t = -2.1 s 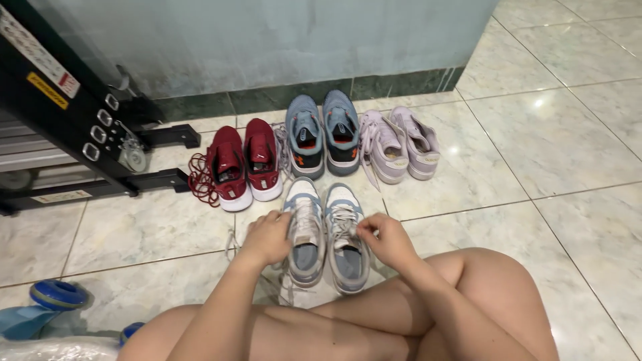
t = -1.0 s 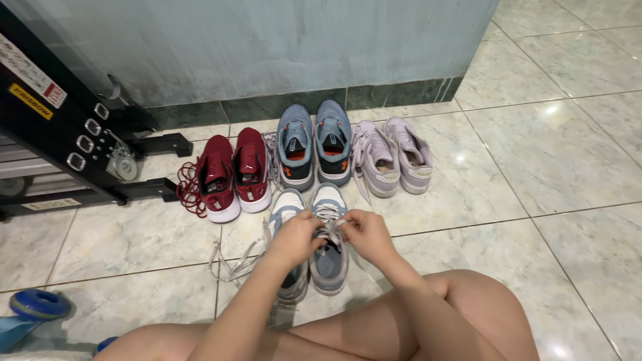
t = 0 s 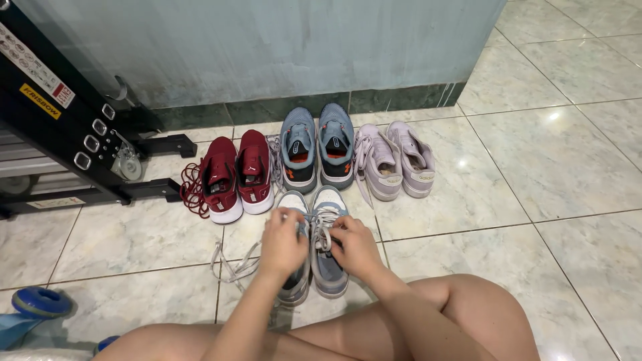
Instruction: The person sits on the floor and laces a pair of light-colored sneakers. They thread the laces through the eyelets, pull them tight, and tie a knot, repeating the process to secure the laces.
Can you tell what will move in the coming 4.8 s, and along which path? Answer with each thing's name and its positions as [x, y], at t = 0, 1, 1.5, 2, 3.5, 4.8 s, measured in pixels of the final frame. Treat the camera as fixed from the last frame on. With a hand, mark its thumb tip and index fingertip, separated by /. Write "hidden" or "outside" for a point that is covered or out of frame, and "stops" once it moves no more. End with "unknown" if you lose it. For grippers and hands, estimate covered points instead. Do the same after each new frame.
light grey shoelace: [323, 227] [337, 228] [332, 227] [328, 223] [322, 227] [322, 224]
left hand: [299, 238]/[300, 220] [321, 235]/[326, 222] [329, 239]/[325, 228] [315, 251]/[317, 244] [308, 239]/[308, 239] [302, 216]/[300, 209]
right hand: [333, 243]/[329, 234] [369, 207]/[351, 216] [341, 239]/[341, 233] [344, 221]/[340, 220] [325, 243]/[321, 230] [335, 235]/[344, 233]

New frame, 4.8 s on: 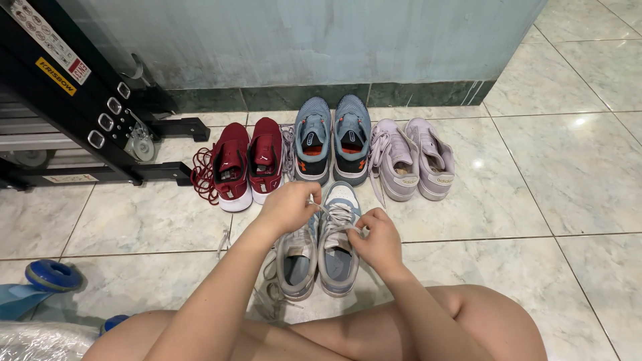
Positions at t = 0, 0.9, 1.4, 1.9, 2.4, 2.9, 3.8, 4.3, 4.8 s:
light grey shoelace: [336, 220] [346, 231] [345, 231] [346, 236] [336, 221] [346, 231] [350, 228] [327, 220] [332, 225]
left hand: [315, 210]/[314, 202] [342, 229]/[341, 223] [341, 220]/[342, 218] [344, 224]/[347, 227] [306, 190]/[303, 191] [344, 214]/[346, 213] [353, 206]/[351, 202] [261, 173]/[252, 162] [329, 239]/[321, 241]
right hand: [349, 231]/[357, 231] [361, 224]/[360, 224] [352, 245]/[358, 241] [353, 247]/[359, 241] [353, 244]/[358, 240] [356, 243]/[360, 239] [349, 236]/[360, 236] [341, 233]/[341, 221] [339, 224]/[339, 221]

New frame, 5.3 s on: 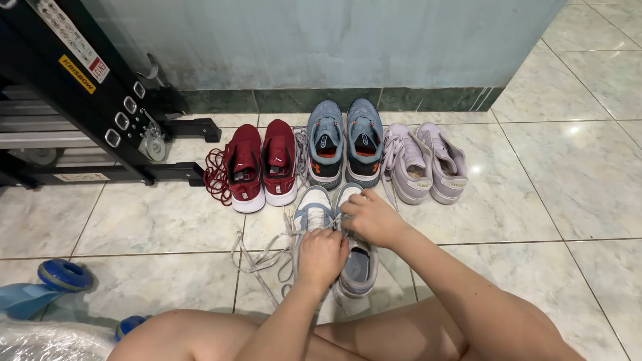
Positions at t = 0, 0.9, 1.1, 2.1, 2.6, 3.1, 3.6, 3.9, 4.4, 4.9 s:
light grey shoelace: [345, 227] [349, 227] [348, 226] [349, 228] [357, 221] [360, 217] [355, 223] [352, 223] [350, 220] [350, 214]
left hand: [345, 242]/[338, 244] [343, 241]/[335, 241] [343, 242]/[335, 243] [342, 243]/[336, 245] [341, 241]/[335, 244] [345, 240]/[356, 216] [352, 247]/[340, 248] [346, 226]/[340, 217] [344, 234]/[339, 233] [341, 233]/[338, 234]
right hand: [355, 228]/[350, 226] [351, 229]/[351, 229] [349, 226]/[346, 224] [356, 215]/[347, 209] [390, 196]/[388, 198] [371, 232]/[373, 227] [368, 236]/[362, 207] [364, 233]/[360, 222] [353, 225]/[347, 221] [352, 209]/[349, 204]

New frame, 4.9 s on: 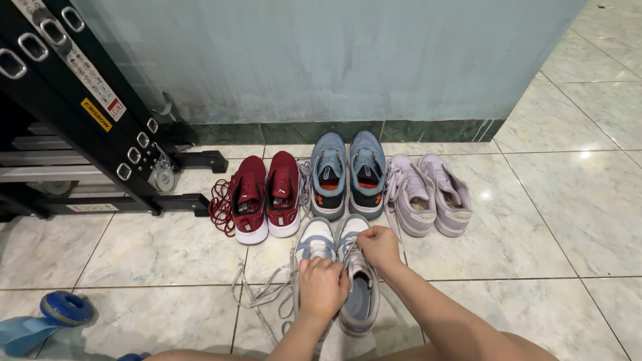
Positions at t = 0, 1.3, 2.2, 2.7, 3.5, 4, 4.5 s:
left hand: [343, 272]/[340, 273] [343, 274]/[340, 276] [343, 274]/[340, 275] [343, 273]/[340, 276] [345, 280]/[350, 263] [350, 294]/[356, 270] [358, 289]/[348, 239]
right hand: [355, 247]/[352, 241] [358, 237]/[352, 233] [350, 243]/[350, 244] [350, 232]/[339, 219] [368, 240]/[377, 226] [371, 274]/[365, 246] [367, 277]/[362, 250]

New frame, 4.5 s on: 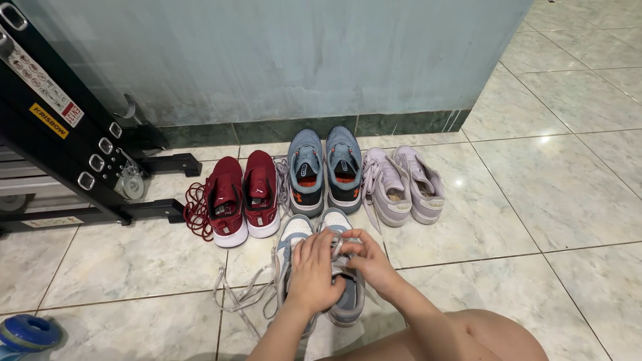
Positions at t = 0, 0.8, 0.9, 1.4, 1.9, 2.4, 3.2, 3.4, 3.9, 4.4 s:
light grey shoelace: [340, 247] [333, 249] [332, 249] [339, 243] [338, 249] [343, 248] [353, 246] [352, 247] [348, 256] [338, 262]
left hand: [340, 278]/[328, 230] [266, 230]/[273, 235] [250, 229]/[255, 230] [301, 237]/[285, 204] [336, 269]/[325, 265] [327, 244]/[331, 242] [345, 250]/[349, 242] [349, 260]/[343, 254] [347, 248]/[344, 248] [346, 248]/[345, 239]
right hand: [349, 266]/[342, 240] [346, 253]/[351, 246] [346, 250]/[348, 245] [364, 234]/[361, 227] [347, 252]/[350, 245] [355, 257]/[353, 257] [358, 262]/[360, 250] [358, 260]/[360, 249] [346, 270]/[355, 262] [342, 273]/[361, 266]

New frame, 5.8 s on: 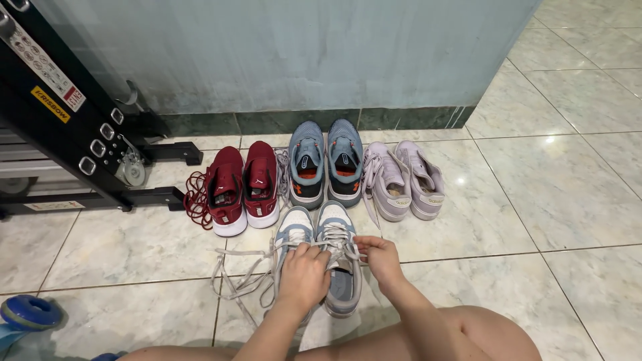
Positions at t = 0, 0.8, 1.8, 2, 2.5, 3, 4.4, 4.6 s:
left hand: [326, 273]/[327, 257] [325, 274]/[327, 256] [325, 273]/[327, 258] [325, 274]/[327, 257] [327, 251]/[331, 249] [340, 252]/[339, 242] [330, 264]/[328, 244] [331, 263]/[329, 243]
right hand: [363, 252]/[352, 238] [394, 204]/[393, 197] [372, 215]/[370, 214] [385, 207]/[387, 206] [350, 250]/[355, 231] [353, 246]/[358, 240] [350, 250]/[344, 243] [351, 248]/[347, 247]

